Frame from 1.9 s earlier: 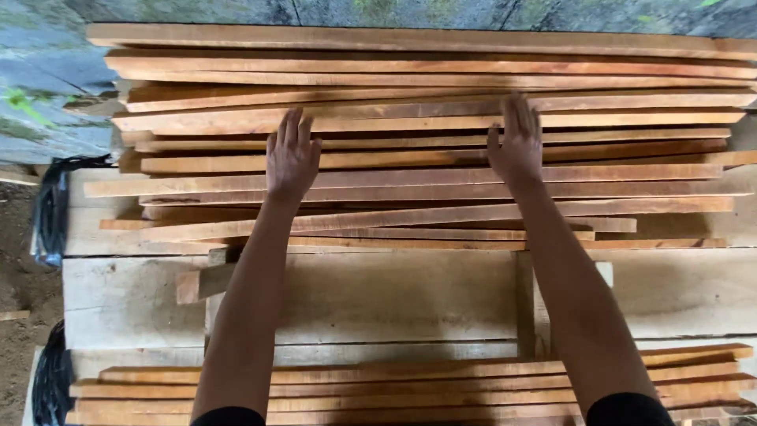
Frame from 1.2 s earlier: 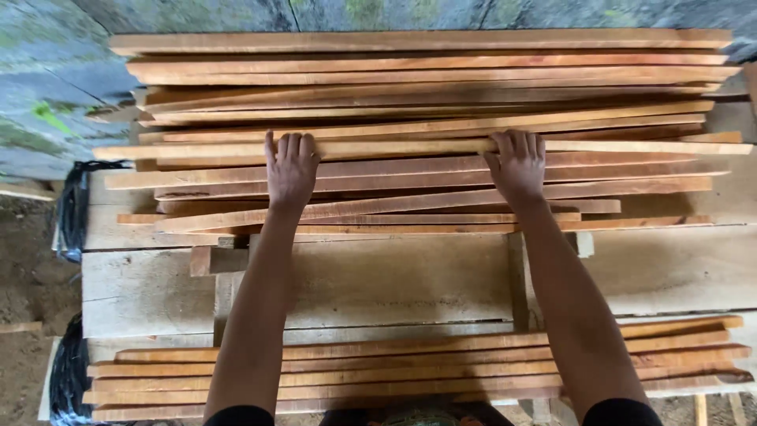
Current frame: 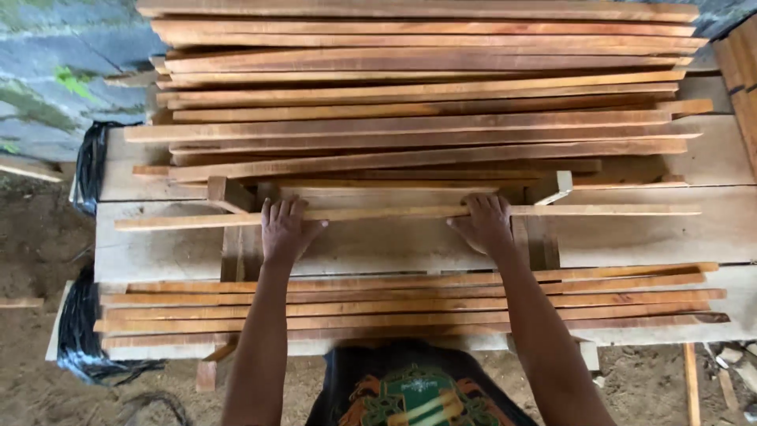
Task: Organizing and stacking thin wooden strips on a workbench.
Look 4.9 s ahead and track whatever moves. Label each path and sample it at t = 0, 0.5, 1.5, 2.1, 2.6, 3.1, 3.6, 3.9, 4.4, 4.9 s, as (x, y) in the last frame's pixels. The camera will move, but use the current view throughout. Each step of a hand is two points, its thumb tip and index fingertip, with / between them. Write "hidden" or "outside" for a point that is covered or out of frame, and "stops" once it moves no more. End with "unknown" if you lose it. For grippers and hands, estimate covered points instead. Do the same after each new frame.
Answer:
pale thin wooden strip: (405, 213) (410, 218) (411, 240) (412, 247) (414, 263) (416, 263) (413, 263) (412, 265) (412, 264) (405, 258)
left hand: (324, 226)/(305, 204) (312, 218)/(312, 202) (327, 248)/(320, 244) (330, 255)/(325, 246) (334, 256)/(328, 253) (333, 251)/(328, 257) (329, 250)/(327, 259) (330, 249)/(327, 261) (329, 249)/(327, 260) (340, 237)/(327, 253)
right hand: (452, 224)/(463, 204) (462, 213)/(465, 206) (463, 240)/(474, 232) (462, 257)/(467, 238) (458, 250)/(467, 246) (459, 250)/(470, 256) (445, 268)/(468, 261) (438, 279)/(460, 263) (431, 291)/(450, 260) (439, 229)/(458, 244)

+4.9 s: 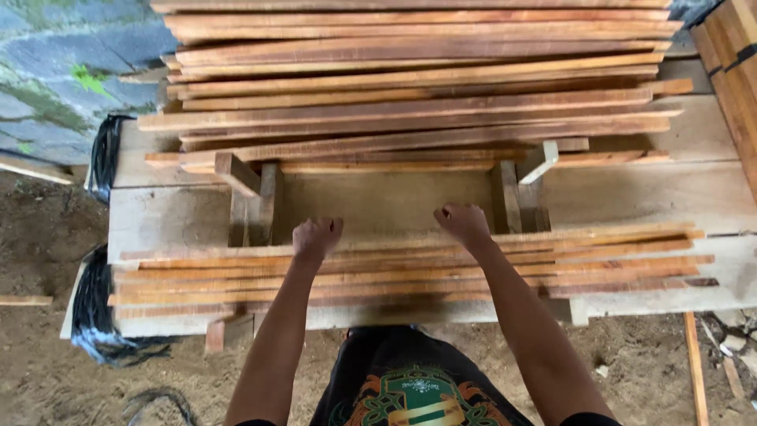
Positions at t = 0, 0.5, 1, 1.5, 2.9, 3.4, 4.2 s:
golden thin wooden strip: (420, 75) (420, 75) (411, 70) (411, 68) (407, 186) (413, 196) (413, 208)
left hand: (339, 220)/(327, 237) (325, 131)/(322, 135) (335, 82)/(331, 69) (325, 67)/(313, 63) (322, 184)/(318, 178) (324, 201)/(321, 192) (334, 217)/(331, 210)
right hand: (434, 212)/(453, 226) (453, 120)/(455, 116) (446, 74)/(454, 57) (449, 63)/(463, 53) (433, 182)/(437, 181) (447, 200)/(442, 183) (441, 208)/(444, 201)

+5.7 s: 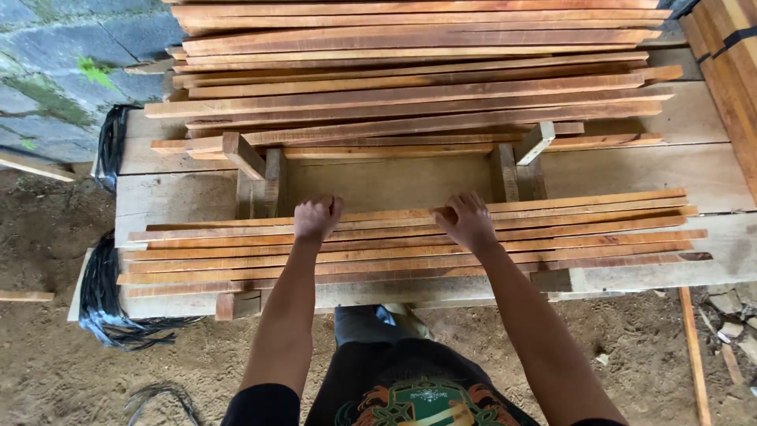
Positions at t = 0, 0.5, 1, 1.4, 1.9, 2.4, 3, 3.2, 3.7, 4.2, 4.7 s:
reddish thin wooden strip: (416, 9) (416, 9) (416, 9) (416, 9) (416, 9) (416, 9) (416, 9) (412, 9) (418, 23) (412, 87) (408, 148)
left hand: (338, 198)/(331, 211) (331, 195)/(327, 211) (329, 192)/(324, 211) (329, 191)/(327, 213) (342, 200)/(328, 218) (337, 136)/(334, 142) (331, 52)/(322, 37) (331, 38)/(325, 5) (336, 47)/(328, 21) (328, 105)/(317, 80) (320, 168)/(303, 152)
right hand: (434, 217)/(449, 210) (433, 226)/(447, 208) (437, 210)/(447, 204) (433, 222)/(446, 205) (438, 188)/(454, 203) (445, 115)/(448, 122) (455, 47)/(462, 24) (454, 33)/outside (460, 35)/(470, 11) (469, 92)/(486, 70) (466, 158)/(483, 134)

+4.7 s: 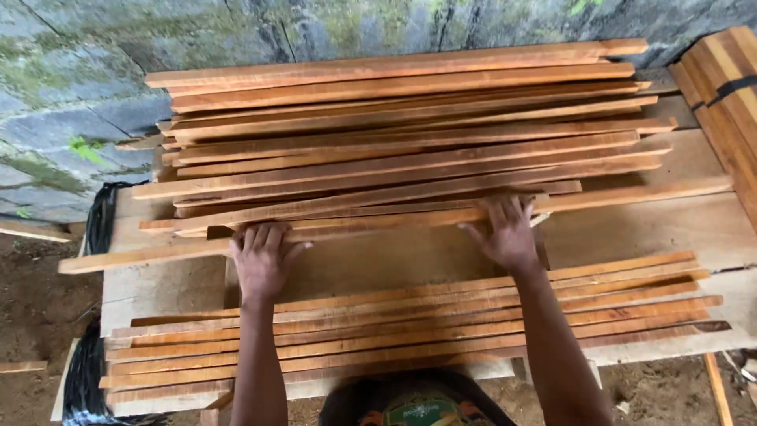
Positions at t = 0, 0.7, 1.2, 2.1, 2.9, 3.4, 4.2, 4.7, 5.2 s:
reddish thin wooden strip: (400, 222) (399, 242) (395, 258) (399, 281) (405, 278) (403, 284) (399, 280) stops
left hand: (307, 246)/(287, 230) (325, 255)/(310, 239) (316, 268)/(301, 254) (320, 282)/(314, 286) (322, 277)/(308, 277) (320, 276)/(311, 281) (328, 282)/(314, 288) (314, 288)/(302, 288) (322, 284)/(311, 288)
right hand: (463, 228)/(479, 203) (450, 237)/(460, 233) (452, 252)/(459, 238) (452, 268)/(461, 274) (462, 268)/(478, 268) (460, 269)/(471, 271) (442, 272)/(467, 278) (453, 279)/(465, 271) (448, 276)/(467, 274)

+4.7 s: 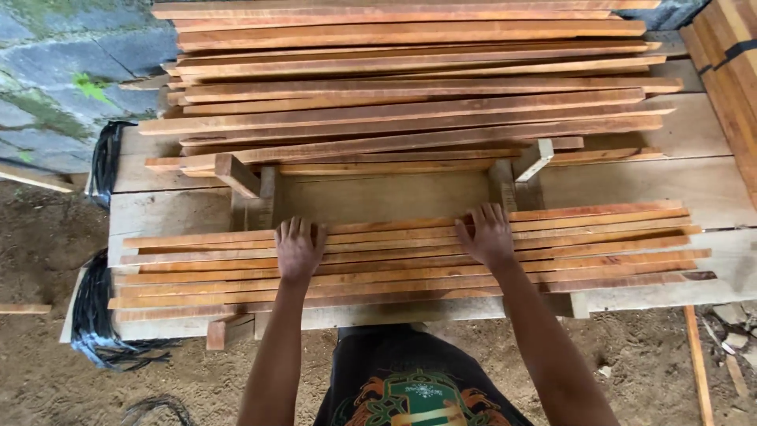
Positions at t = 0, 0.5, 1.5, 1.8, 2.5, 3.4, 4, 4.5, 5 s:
golden thin wooden strip: (412, 234) (412, 234) (412, 234) (412, 234) (412, 234) (412, 234) (412, 234) (417, 218) (421, 213)
reddish thin wooden strip: (401, 225) (402, 225) (409, 236) (405, 233) (403, 230) (409, 199) (408, 180) stops
left hand: (323, 227)/(311, 228) (330, 223)/(320, 228) (331, 237)/(318, 226) (332, 233)/(320, 224) (327, 236)/(320, 226) (335, 204)/(332, 197) (334, 199)/(326, 186) (358, 217)/(356, 220) (356, 224)/(358, 216)
right hand: (457, 223)/(469, 216) (451, 220)/(470, 219) (455, 237)/(468, 216) (447, 245)/(463, 212) (453, 239)/(462, 218) (458, 199)/(459, 189) (465, 198)/(476, 179) (441, 220)/(454, 216) (440, 221)/(453, 202)

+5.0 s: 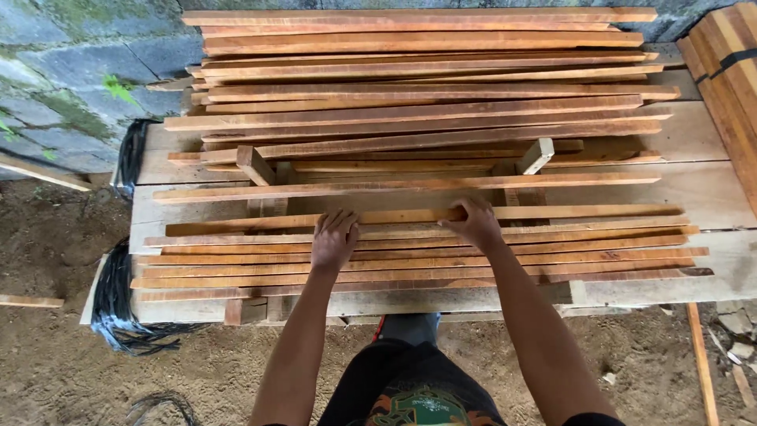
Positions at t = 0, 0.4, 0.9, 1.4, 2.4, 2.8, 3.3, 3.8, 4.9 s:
pale thin wooden strip: (414, 235) (414, 235) (414, 235) (411, 230) (407, 214) (413, 199) stops
golden thin wooden strip: (420, 215) (416, 209) (413, 196) stops
orange thin wooden strip: (426, 244) (426, 244) (426, 244) (426, 244) (426, 244) (426, 244) (428, 229) (424, 225) (423, 208)
left hand: (356, 224)/(357, 216) (346, 225)/(343, 211) (345, 229)/(337, 203) (358, 235)/(352, 230) (343, 224)/(337, 209) (343, 224)/(332, 205) (366, 235)/(364, 232) (359, 227)/(347, 221) (375, 248)/(371, 241)
right hand: (438, 225)/(451, 206) (444, 203)/(461, 198) (453, 211)/(458, 194) (432, 233)/(439, 233) (440, 216)/(454, 211) (440, 223)/(449, 204) (425, 227)/(436, 221) (426, 224)/(442, 217) (420, 243)/(440, 252)

